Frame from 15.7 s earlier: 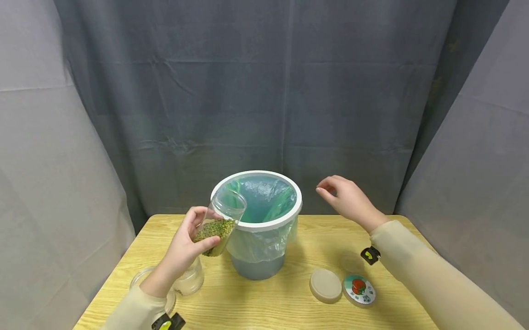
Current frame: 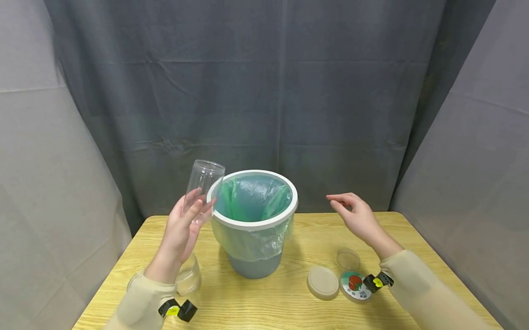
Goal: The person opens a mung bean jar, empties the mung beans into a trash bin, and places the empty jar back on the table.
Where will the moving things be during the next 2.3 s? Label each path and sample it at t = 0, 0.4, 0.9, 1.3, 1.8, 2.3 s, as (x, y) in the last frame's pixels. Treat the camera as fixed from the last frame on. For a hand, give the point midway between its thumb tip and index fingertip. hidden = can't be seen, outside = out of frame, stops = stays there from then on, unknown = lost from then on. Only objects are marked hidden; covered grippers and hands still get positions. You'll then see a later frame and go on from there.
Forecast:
clear plastic mung bean jar: (203, 192) (190, 201) (196, 242) (199, 276) (203, 295) (201, 295)
left hand: (212, 193) (203, 204) (212, 244) (215, 277) (217, 295) (216, 296)
right hand: (335, 199) (343, 207) (345, 221) (343, 232) (339, 246) (339, 254)

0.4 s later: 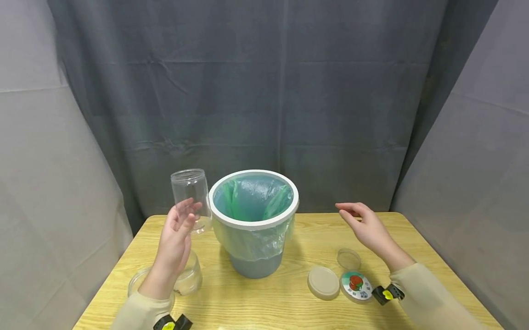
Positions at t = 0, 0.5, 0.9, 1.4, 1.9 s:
clear plastic mung bean jar: (192, 201) (197, 242) (200, 276) (203, 294) (202, 294)
left hand: (204, 204) (213, 243) (216, 276) (218, 295) (216, 296)
right hand: (344, 207) (346, 221) (344, 232) (340, 246) (340, 254)

